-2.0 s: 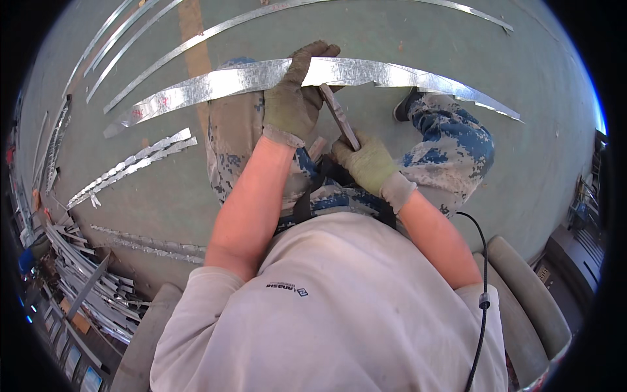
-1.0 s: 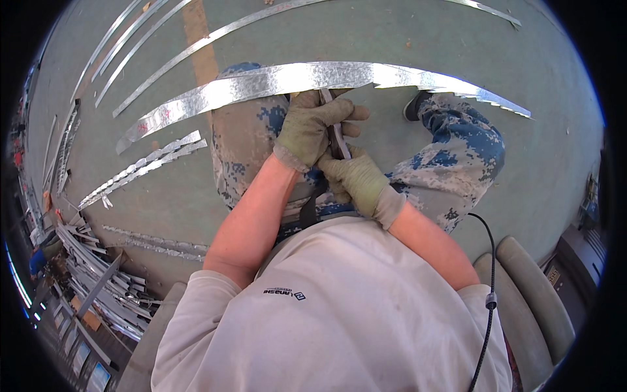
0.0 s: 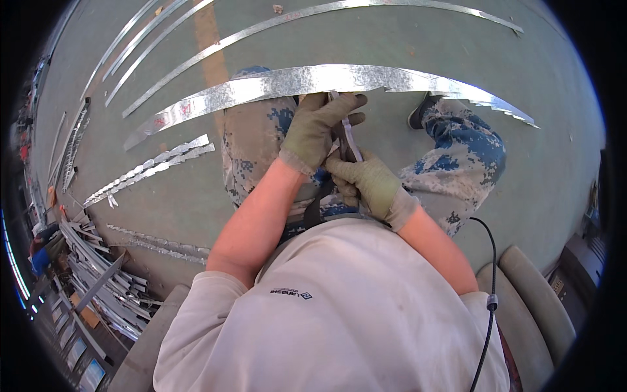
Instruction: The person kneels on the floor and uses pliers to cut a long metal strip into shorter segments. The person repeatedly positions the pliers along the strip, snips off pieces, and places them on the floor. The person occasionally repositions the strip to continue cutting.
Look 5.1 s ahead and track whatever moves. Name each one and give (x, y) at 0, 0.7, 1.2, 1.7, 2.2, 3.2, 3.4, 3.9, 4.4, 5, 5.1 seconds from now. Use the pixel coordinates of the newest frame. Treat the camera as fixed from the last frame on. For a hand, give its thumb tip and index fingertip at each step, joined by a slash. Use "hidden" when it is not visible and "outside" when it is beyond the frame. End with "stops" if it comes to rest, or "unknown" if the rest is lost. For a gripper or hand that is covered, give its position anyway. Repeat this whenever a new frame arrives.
long notched shiny metal strip: (335, 78) (328, 73) (310, 45) (336, 58) (340, 61) outside outside (362, 33) (366, 62) (359, 73) (359, 80)
steel pliers: (346, 132) (386, 110) (371, 65) (445, 87) (455, 81) (539, 51) (510, 47) (462, 54) (462, 76) (468, 94) (466, 98)
left hand: (344, 95)/(348, 83) (301, 79)/(298, 52) (318, 68)/(327, 50) (312, 72)/(332, 58) (282, 80)/(283, 41) outside outside (290, 49)/(272, 48) (281, 64)/(262, 67) (294, 85)/(274, 93) (297, 91)/(276, 99)
right hand: (327, 158)/(334, 164) (368, 135)/(367, 136) (371, 87)/(378, 72) (399, 91)/(385, 81) (418, 77)/(399, 72) (516, 29)/(487, 15) (487, 34)/(461, 25) (440, 51)/(415, 46) (445, 81)/(415, 61) (451, 97)/(426, 73) (451, 100)/(426, 76)

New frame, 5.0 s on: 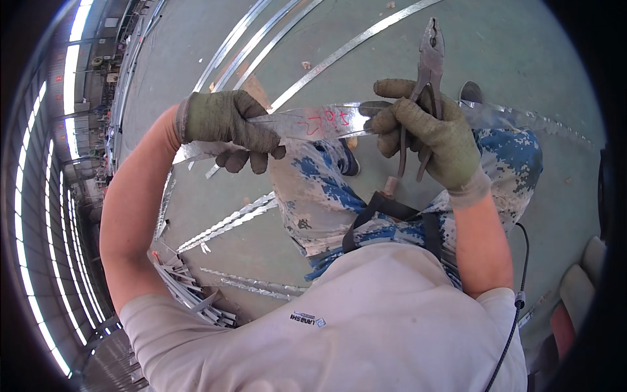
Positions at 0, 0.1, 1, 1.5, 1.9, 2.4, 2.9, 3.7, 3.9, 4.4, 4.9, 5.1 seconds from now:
long notched shiny metal strip: (318, 122) (322, 126) (341, 144) (342, 145) (342, 147) (350, 148) (346, 148) (350, 147) (351, 146) (353, 146) (353, 148) (355, 143)
steel pliers: (427, 88) (429, 93) (428, 105) (436, 103) (438, 115) (437, 139) (435, 144) (434, 143) (434, 143) (431, 143) (427, 147) (426, 137)
left hand: (279, 147)/(275, 154) (283, 151)/(279, 158) (310, 165)/(307, 174) (312, 166)/(312, 173) (314, 168)/(315, 173) (315, 170)/(316, 172) (317, 170)/(316, 168) (316, 171)/(315, 171) (317, 171)/(316, 170) (316, 171)/(315, 169) (317, 169)/(315, 169) (321, 162)/(317, 162)
right hand: (402, 103)/(383, 90) (406, 105)/(387, 93) (417, 110)/(398, 104) (426, 110)/(409, 102) (424, 126)/(413, 118) (419, 156)/(413, 143) (417, 161)/(414, 145) (417, 159)/(413, 144) (418, 159)/(413, 144) (415, 161)/(411, 147) (415, 162)/(410, 153) (414, 147)/(409, 142)

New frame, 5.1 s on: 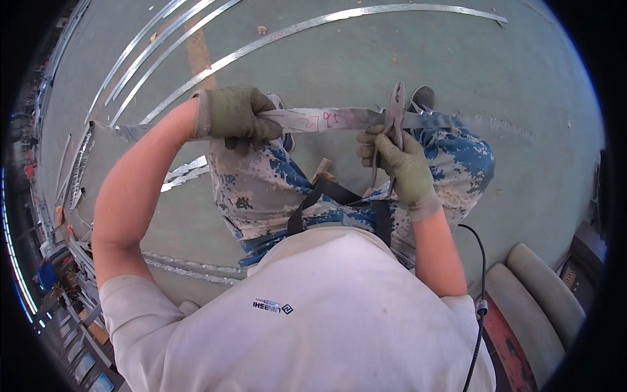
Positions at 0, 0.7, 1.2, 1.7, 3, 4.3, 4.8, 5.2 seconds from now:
long notched shiny metal strip: (318, 120) (324, 85) (330, 100) (340, 107) (344, 104) (350, 99) stops
steel pliers: (392, 129) (396, 110) (391, 144) (364, 162) (364, 149) (360, 146) (357, 141) (360, 146)
left hand: (278, 133)/(270, 133) (259, 99)/(274, 75) (279, 121)/(290, 84) (280, 121)/(295, 89) (282, 122)/(293, 87) (302, 117)/(310, 83) (301, 104)/(310, 84) (301, 114)/(310, 87)
right hand: (380, 136)/(372, 130) (382, 112)/(370, 101) (378, 164)/(368, 149) (358, 181)/(354, 173) (359, 169)/(362, 160) (348, 166)/(348, 168) (348, 149)/(349, 150) (352, 164)/(352, 162)

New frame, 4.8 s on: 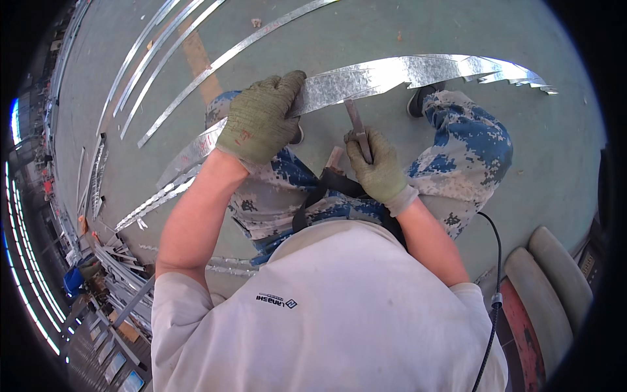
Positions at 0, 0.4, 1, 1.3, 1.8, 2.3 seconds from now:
steel pliers: (359, 132) (362, 137) (371, 138) (373, 140) (377, 138) (372, 132)
left hand: (293, 101)/(300, 78) (295, 110)/(301, 81) (297, 114)/(302, 83) (295, 117)/(304, 83) (300, 125)/(305, 83) (304, 121)/(307, 80)
right hand: (349, 143)/(352, 143) (355, 158)/(356, 154) (362, 159)/(363, 152) (366, 163)/(368, 156) (369, 156)/(376, 165) (360, 145)/(366, 148)

